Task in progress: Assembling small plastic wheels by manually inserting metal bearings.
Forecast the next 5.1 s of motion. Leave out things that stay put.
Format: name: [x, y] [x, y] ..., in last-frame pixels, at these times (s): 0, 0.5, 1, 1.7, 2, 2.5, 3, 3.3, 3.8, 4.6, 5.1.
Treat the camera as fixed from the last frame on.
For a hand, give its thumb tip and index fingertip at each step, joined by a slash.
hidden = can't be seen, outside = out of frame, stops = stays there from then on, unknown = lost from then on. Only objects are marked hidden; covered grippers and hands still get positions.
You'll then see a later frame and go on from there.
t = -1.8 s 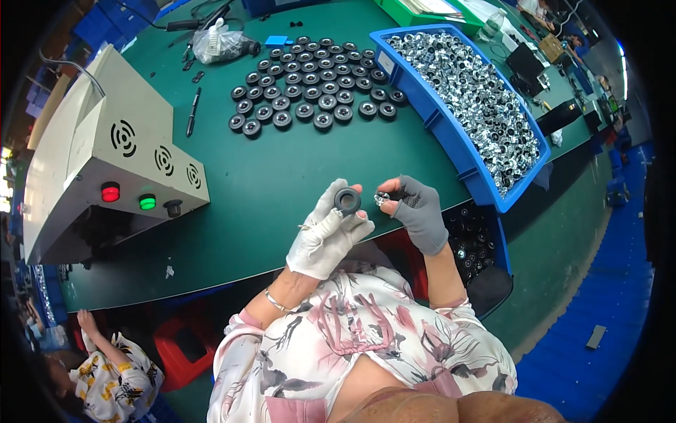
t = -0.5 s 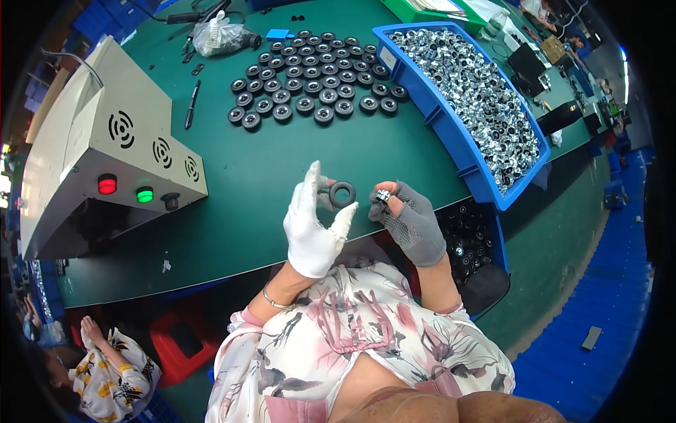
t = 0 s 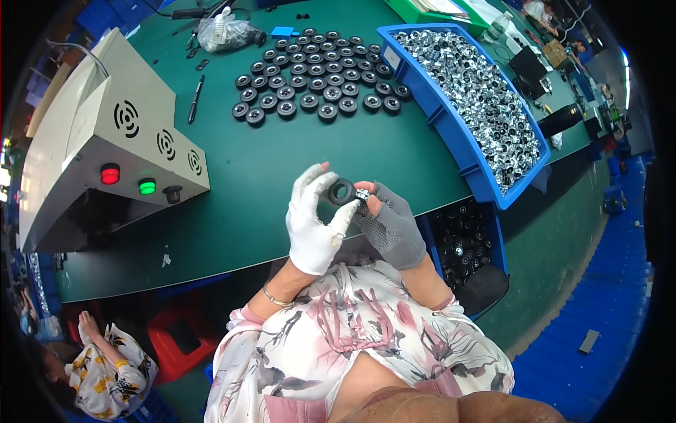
black plastic wheel: [341, 191] [346, 196] [357, 193] [348, 191] [345, 190] [343, 195] [345, 194] [353, 196] [362, 192] [361, 199] [354, 195]
shiny metal bearing: [362, 195] [361, 196] [355, 196] [346, 198] [346, 199] [344, 198] [387, 181] [394, 206] stops
left hand: [349, 204]/[331, 177] [361, 209]/[335, 179] [380, 212]/[350, 178] [352, 201]/[351, 181] [345, 199]/[347, 181] [324, 193]/[346, 191] [322, 190]/[346, 189] [332, 192]/[353, 191] [307, 191]/[330, 181] [344, 199]/[367, 205] [333, 191]/[368, 190]
right hand: [372, 197]/[353, 188] [376, 196]/[353, 188] [346, 219]/[344, 189] [353, 208]/[359, 191] [355, 209]/[360, 180] [353, 204]/[355, 189] [391, 189]/[383, 171] [367, 210]/[367, 177] [363, 210]/[367, 180] [359, 216]/[362, 181] [365, 219]/[373, 178]

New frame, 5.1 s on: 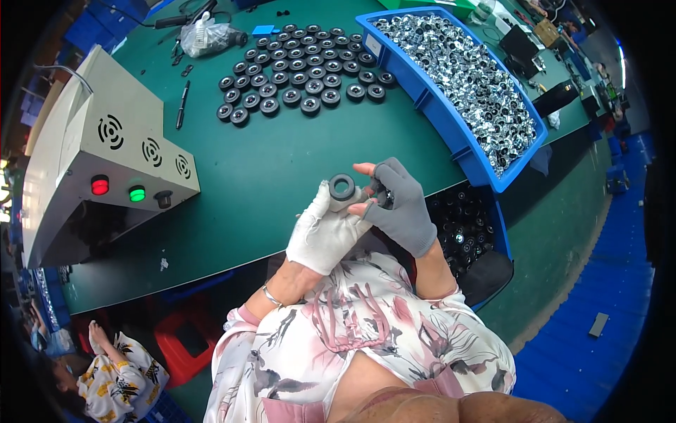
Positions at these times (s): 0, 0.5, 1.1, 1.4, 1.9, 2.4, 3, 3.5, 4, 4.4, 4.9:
black plastic wheel: [341, 187] [347, 192] [352, 197] [360, 205] [374, 210] [375, 214] [364, 211] [357, 206] [357, 209] [342, 204] [342, 203]
shiny metal bearing: [384, 198] hidden hidden hidden hidden hidden hidden [374, 235] [371, 239] [373, 203] [374, 165]
left hand: [320, 185]/[356, 181] [328, 188]/[361, 184] [330, 193]/[366, 190] [342, 206]/[373, 204] [356, 212]/[382, 212] [358, 212]/[380, 214] [362, 223]/[354, 213] [369, 224]/[354, 187] [368, 224]/[353, 199] [358, 221]/[339, 190] [356, 221]/[336, 189]
right hand: [353, 211]/[359, 168] [352, 207]/[355, 180] [354, 211]/[359, 183] [359, 221]/[364, 189] [372, 230]/[374, 191] [385, 224]/[376, 199] [369, 231]/[362, 204] [374, 207]/[342, 213] [367, 216]/[344, 216] [383, 196]/[368, 195] [381, 174]/[370, 154]

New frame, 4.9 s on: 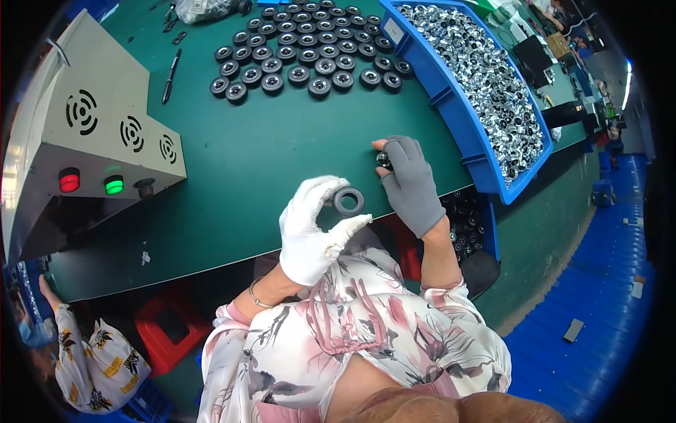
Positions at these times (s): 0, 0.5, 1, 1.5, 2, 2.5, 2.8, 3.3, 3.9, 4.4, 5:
black plastic wheel: [349, 201] [350, 199] [343, 193] [355, 181] [360, 188] [363, 189] [368, 191] [366, 196] [357, 190] [351, 194] [345, 206]
shiny metal bearing: [382, 160] [383, 161] [383, 170] [368, 186] [369, 193] [369, 196] [368, 198] [363, 197] [356, 196] [349, 200] hidden
left hand: [362, 220]/[344, 185] [364, 218]/[345, 188] [355, 211]/[338, 174] [357, 207]/[348, 165] [368, 202]/[360, 180] [365, 198]/[362, 186] [368, 202]/[361, 184] [367, 204]/[361, 190] [362, 197]/[359, 175] [359, 206]/[351, 184] [347, 216]/[346, 197]
right hand: [388, 169]/[380, 148] [385, 168]/[381, 146] [380, 181]/[384, 162] [359, 198]/[375, 179] [380, 205]/[375, 183] [371, 211]/[376, 195] [374, 209]/[380, 179] [369, 208]/[378, 190] [356, 205]/[363, 184] [364, 198]/[362, 184] [357, 217]/[360, 205]

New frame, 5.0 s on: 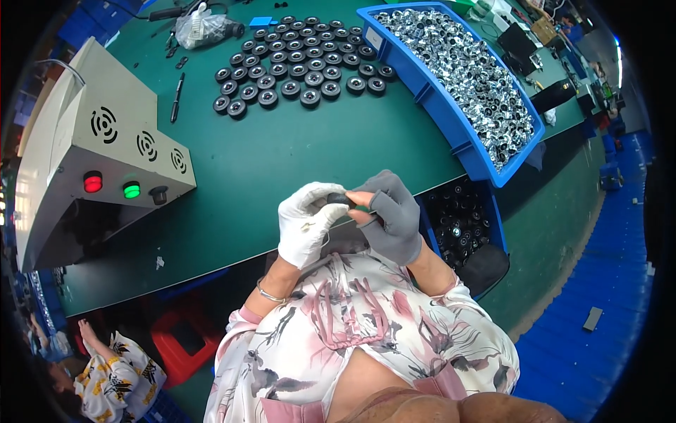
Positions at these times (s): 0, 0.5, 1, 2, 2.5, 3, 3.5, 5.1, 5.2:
black plastic wheel: [340, 201] [351, 187] [326, 190] [345, 189] [347, 186] [350, 187] [349, 188] [355, 188] [355, 188]
left hand: [344, 211]/[341, 193] [351, 196]/[349, 175] [327, 191]/[326, 175] [339, 198]/[324, 160] [339, 186]/[340, 170] [331, 176]/[360, 174] [329, 176]/[358, 180] [346, 190]/[342, 170] [345, 192]/[343, 171]
right hand: [351, 210]/[351, 197] [361, 196]/[361, 180] [344, 201]/[348, 186] [350, 199]/[342, 175] [348, 202]/[351, 167] [345, 201]/[355, 176] [345, 199]/[351, 173] [370, 190]/[366, 168] [370, 190]/[366, 168]

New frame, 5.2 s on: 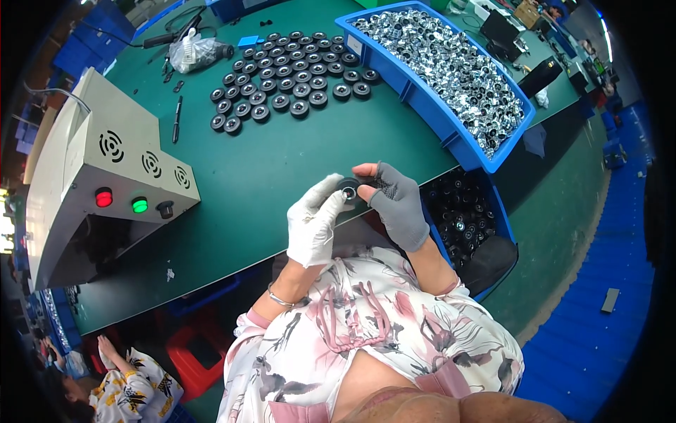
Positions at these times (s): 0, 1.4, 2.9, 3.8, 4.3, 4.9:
black plastic wheel: [349, 190] [339, 187] [344, 192] [353, 196] [354, 190] [354, 174]
shiny metal bearing: [348, 194] [336, 189] [340, 191] [350, 198] [350, 189] [355, 175]
left hand: [339, 195]/[337, 176] [325, 190]/[323, 171] [321, 178]/[350, 185] [346, 198]/[348, 180] [350, 199]/[341, 177] [343, 185]/[338, 169]
right hand: [362, 191]/[357, 171] [339, 204]/[337, 176] [340, 210]/[340, 179] [348, 209]/[347, 177] [355, 206]/[354, 173] [361, 166]/[348, 145]

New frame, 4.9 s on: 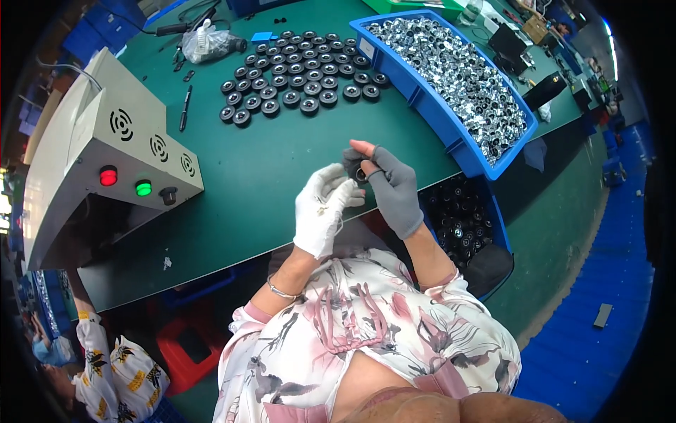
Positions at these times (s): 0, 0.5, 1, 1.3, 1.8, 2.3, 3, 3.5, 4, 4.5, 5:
black plastic wheel: [360, 172] [347, 169] [316, 157] [291, 126] [289, 120] [288, 114] stops
shiny metal bearing: [360, 174] [346, 170] [320, 158] [313, 147] [300, 130] [288, 115] stops
black wheel with metal hub: [287, 35] [287, 35] [287, 35] [287, 35] [287, 35] [290, 29] [297, 111] [299, 124] [298, 123] [303, 121] [308, 122]
left hand: [348, 183]/[343, 168] [331, 169]/[340, 163] [314, 163]/[308, 151] [284, 173]/[280, 157] [301, 113]/[303, 106] [307, 128]/[309, 120] [313, 121]/[292, 94] [320, 138]/[300, 112] [317, 136]/[295, 112] [297, 124]/[291, 116] [306, 126]/[307, 116]
right hand: [367, 165]/[356, 144] [352, 183]/[341, 149] [326, 170]/[315, 140] [297, 133]/[296, 116] [296, 30]/[292, 26] [296, 42]/[292, 33] [309, 103]/[289, 105] [313, 109]/[289, 124] [315, 107]/[289, 129] [310, 110]/[299, 123] [314, 111]/[315, 125]

